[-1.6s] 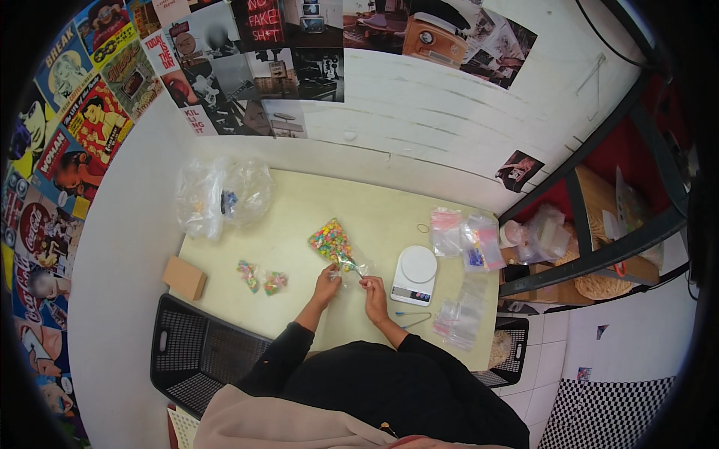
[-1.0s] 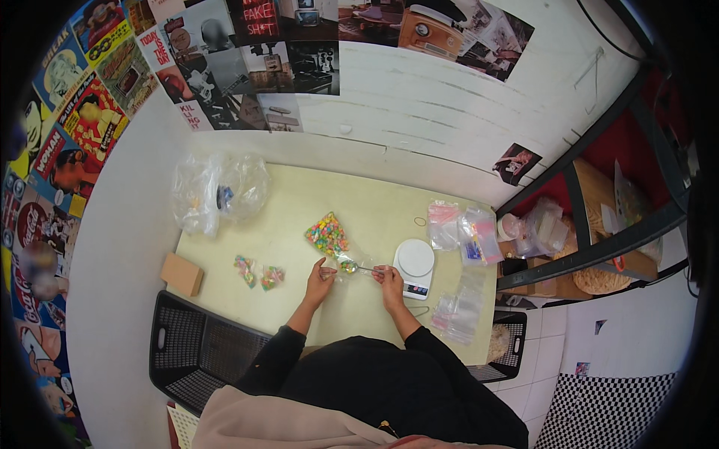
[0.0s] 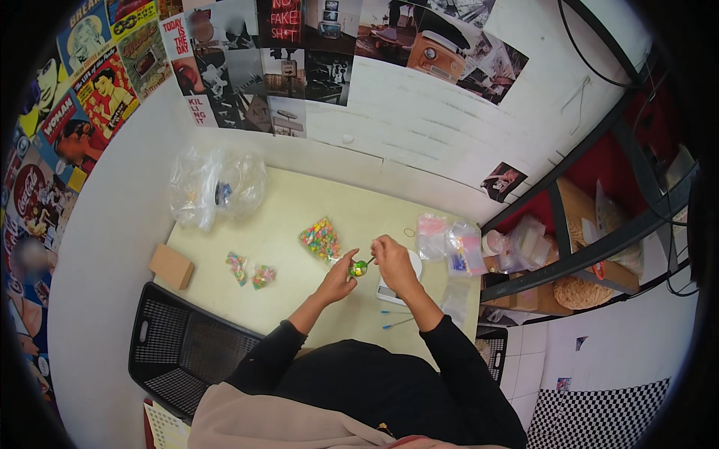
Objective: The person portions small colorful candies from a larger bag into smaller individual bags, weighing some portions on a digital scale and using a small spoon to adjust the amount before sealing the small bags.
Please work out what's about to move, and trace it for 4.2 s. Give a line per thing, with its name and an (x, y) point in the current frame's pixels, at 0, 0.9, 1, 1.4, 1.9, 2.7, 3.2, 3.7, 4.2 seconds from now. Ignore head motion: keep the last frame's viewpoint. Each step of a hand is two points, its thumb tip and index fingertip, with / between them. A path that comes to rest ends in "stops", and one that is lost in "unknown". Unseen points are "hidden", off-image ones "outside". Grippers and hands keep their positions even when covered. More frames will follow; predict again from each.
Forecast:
small metal spoon: (365, 264) hidden hidden hidden hidden (399, 294) hidden hidden hidden
small clear zip bag: (352, 273) (364, 270) (367, 271) (368, 289) (364, 299) (318, 292) (277, 285) (273, 279) (273, 279)
small clear zip bag: hidden hidden hidden hidden hidden hidden (430, 320) (437, 311) (380, 301)
left hand: (353, 279)/(357, 250) (372, 283)/(371, 249) (375, 285)/(372, 253) (369, 287)/(365, 281) (360, 294)/(359, 290) (311, 287)/(312, 284) (258, 288)/(259, 284) (311, 278)/(314, 272) (381, 301)/(379, 300)
right hand: (376, 243)/(377, 246) (372, 268)/(374, 271) (375, 272)/(378, 274) (372, 288)/(377, 290) (368, 297)/(373, 297) (409, 296)/(410, 296) (430, 328)/(433, 322) (437, 308)/(439, 307) (383, 301)/(388, 300)

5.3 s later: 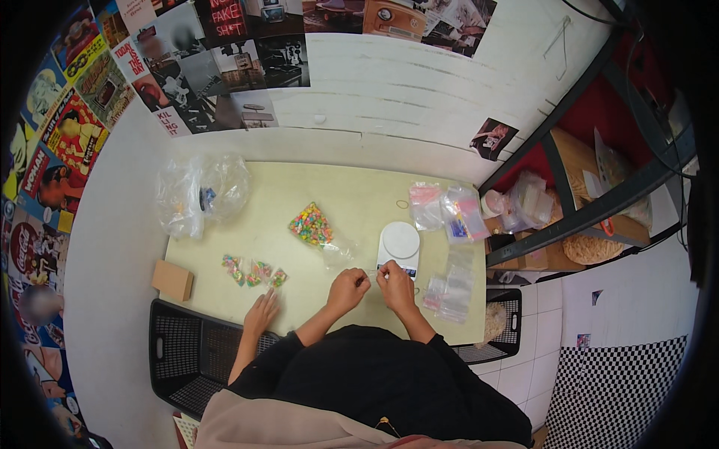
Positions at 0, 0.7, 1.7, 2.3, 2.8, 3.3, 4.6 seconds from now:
small metal spoon: hidden hidden (343, 255) (344, 251) (347, 251) (343, 265) (357, 251)
small clear zip bag: (372, 275) (367, 278) (297, 243) (310, 242) (304, 246) (321, 269) (342, 260)
left hand: (367, 282)/(363, 280) (369, 284)/(366, 275) (309, 245)/(306, 243) (313, 244)/(309, 241) (315, 248)/(312, 248) (327, 271)/(323, 266) (353, 265)/(343, 253)
right hand: (380, 274)/(385, 271) (373, 276)/(378, 271) (354, 275)/(350, 265) (352, 268)/(349, 258) (361, 264)/(356, 260) (366, 266)/(358, 267) (372, 234)/(370, 239)

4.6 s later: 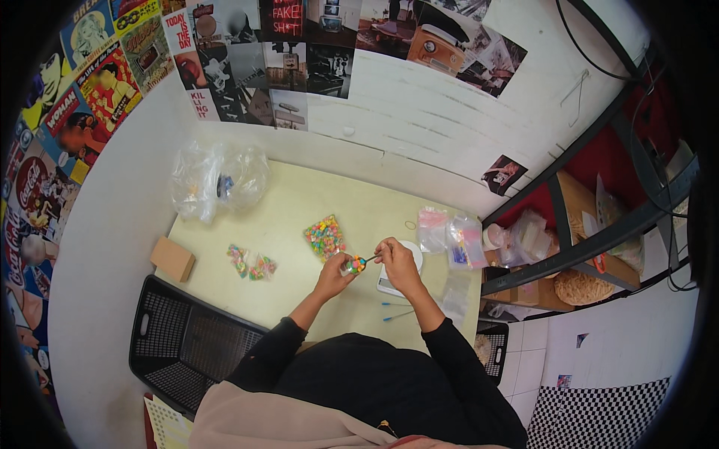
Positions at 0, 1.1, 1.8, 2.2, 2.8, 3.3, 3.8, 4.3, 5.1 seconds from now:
small metal spoon: (367, 259) (384, 254) (349, 264) (349, 274) (374, 282) (369, 263) (362, 254) hidden hidden
small clear zip bag: (348, 267) (332, 258) (320, 268) (321, 269) (332, 274) (349, 269) (345, 262) (357, 263) (356, 267)
left hand: (358, 274)/(351, 261) (342, 258)/(335, 251) (326, 268)/(321, 266) (328, 268)/(323, 266) (339, 277)/(333, 270) (354, 274)/(351, 264) (356, 266)/(349, 257) (367, 269)/(362, 259) (359, 261)/(358, 260)
right hand: (384, 245)/(381, 250) (408, 249)/(402, 254) (357, 281)/(354, 274) (368, 279)/(358, 279) (408, 275)/(397, 278) (387, 250)/(382, 256) (374, 251)/(374, 252) (365, 268)/(367, 264) (371, 268)/(374, 264)

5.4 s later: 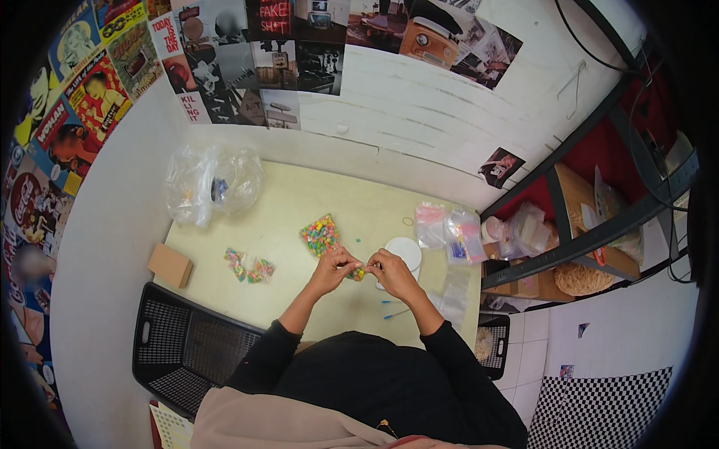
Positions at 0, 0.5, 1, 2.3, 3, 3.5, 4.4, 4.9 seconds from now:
small clear zip bag: (357, 272) (323, 276) (258, 270) (265, 266) stops
small clear zip bag: hidden hidden hidden (412, 304) (374, 295) (375, 295) (402, 313) (387, 346)
left hand: (360, 266)/(360, 265) (317, 258)/(316, 257) (259, 273)/(257, 272) (410, 305)/(409, 304) (376, 296)/(378, 295) (379, 294)/(377, 295) (402, 312)/(398, 314) (386, 345)/(383, 347)
right hand: (368, 270)/(373, 267) (408, 257)/(404, 259) (444, 306)/(446, 303) (419, 302)/(424, 302) (414, 296)/(419, 282) (434, 296)/(438, 288) (408, 311)/(407, 309) (390, 352)/(391, 346)

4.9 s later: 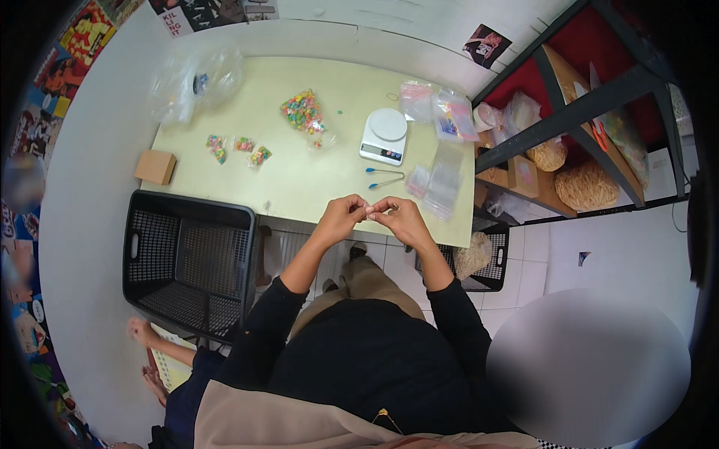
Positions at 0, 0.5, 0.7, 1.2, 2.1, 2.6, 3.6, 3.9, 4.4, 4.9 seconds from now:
small clear zip bag: (368, 210) (371, 229) (375, 221) (365, 205) (331, 222) (329, 223) (326, 223) (323, 223) (323, 228) (330, 213)
left hand: (368, 209)/(365, 213) (369, 232)/(364, 233) (371, 222)/(365, 222) (362, 207)/(356, 197) (333, 228)/(336, 221) (327, 228)/(332, 222) (328, 227)/(329, 220) (325, 228)/(326, 222) (323, 231)/(325, 225) (334, 218)/(335, 212)
right hand: (372, 216)/(374, 212) (378, 230)/(382, 226) (382, 223)/(384, 215) (376, 204)/(368, 202) (342, 225)/(333, 222) (338, 226)/(330, 223) (332, 224)/(327, 222) (329, 226)/(323, 224) (328, 228)/(322, 227) (336, 215)/(333, 212)

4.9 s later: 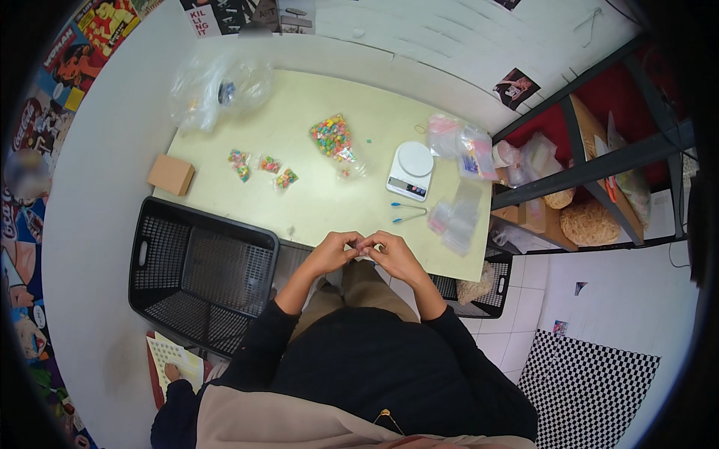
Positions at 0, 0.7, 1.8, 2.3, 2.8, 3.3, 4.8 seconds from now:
small clear zip bag: (361, 248) (382, 214) (359, 205) (362, 201) (360, 195) (353, 199) (345, 185)
left hand: (364, 253)/(364, 246) (393, 227)/(392, 222) (354, 193)/(365, 213) (358, 201)/(369, 205) (361, 203)/(366, 193) (354, 202)/(355, 194) (347, 182)/(347, 181)
right hand: (367, 251)/(363, 247) (389, 208)/(390, 204) (366, 199)/(365, 196) (365, 193)/(369, 187) (369, 194)/(373, 193) (375, 185)/(375, 187) (380, 177)/(373, 174)

